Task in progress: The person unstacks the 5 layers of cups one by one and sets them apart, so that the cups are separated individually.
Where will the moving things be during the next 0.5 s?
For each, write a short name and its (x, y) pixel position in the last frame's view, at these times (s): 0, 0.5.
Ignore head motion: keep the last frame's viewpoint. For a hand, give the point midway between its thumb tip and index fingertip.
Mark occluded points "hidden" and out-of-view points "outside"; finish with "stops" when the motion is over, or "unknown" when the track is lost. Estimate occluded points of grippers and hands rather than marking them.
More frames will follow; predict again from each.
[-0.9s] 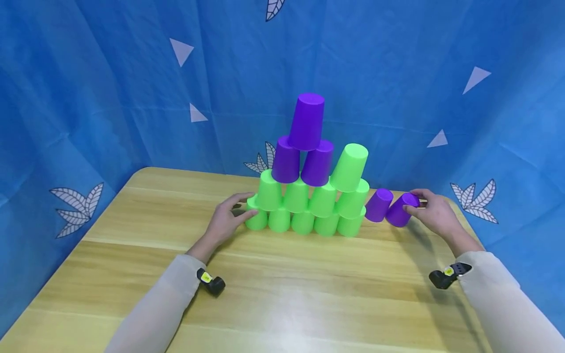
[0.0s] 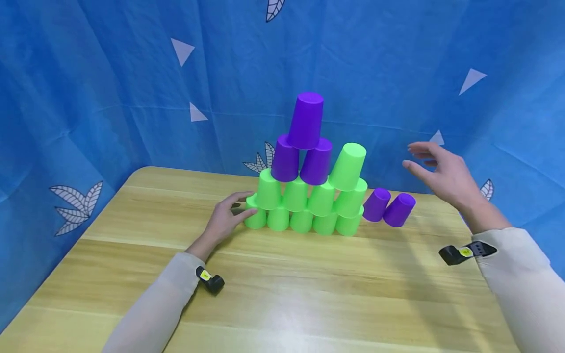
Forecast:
right hand: (406, 155) (366, 128)

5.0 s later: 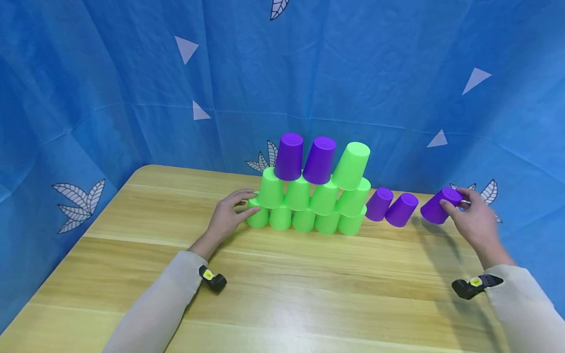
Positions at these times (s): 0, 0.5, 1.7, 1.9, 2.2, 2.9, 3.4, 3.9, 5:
purple plastic cup: (439, 206) (427, 216) stops
green plastic cup: (351, 167) (351, 167) (351, 167) (351, 167) (351, 167) (351, 166) (369, 161) (427, 165) (471, 197)
right hand: (450, 194) (435, 205) (438, 187) (429, 174) (405, 164) (360, 152) (380, 147) (440, 152) (487, 186)

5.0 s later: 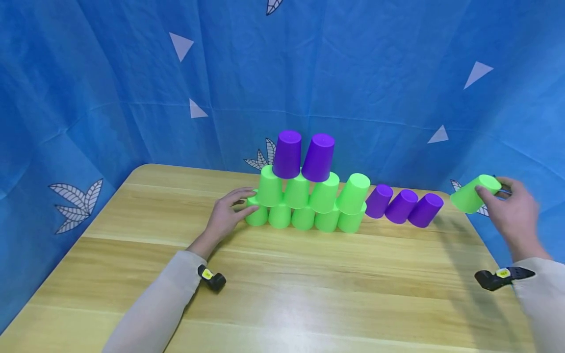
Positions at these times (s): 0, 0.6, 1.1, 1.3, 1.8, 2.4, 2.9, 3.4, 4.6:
green plastic cup: (473, 194) (452, 214) (450, 215) (452, 215) (454, 218) (459, 217) stops
purple plastic cup: (318, 158) (318, 158) (318, 158) (318, 158) (318, 158) (318, 158) (318, 158) (318, 158) (331, 150)
right hand: (489, 183) (463, 203) (459, 205) (458, 205) (458, 205) (466, 192) (415, 168) (363, 163) (333, 137)

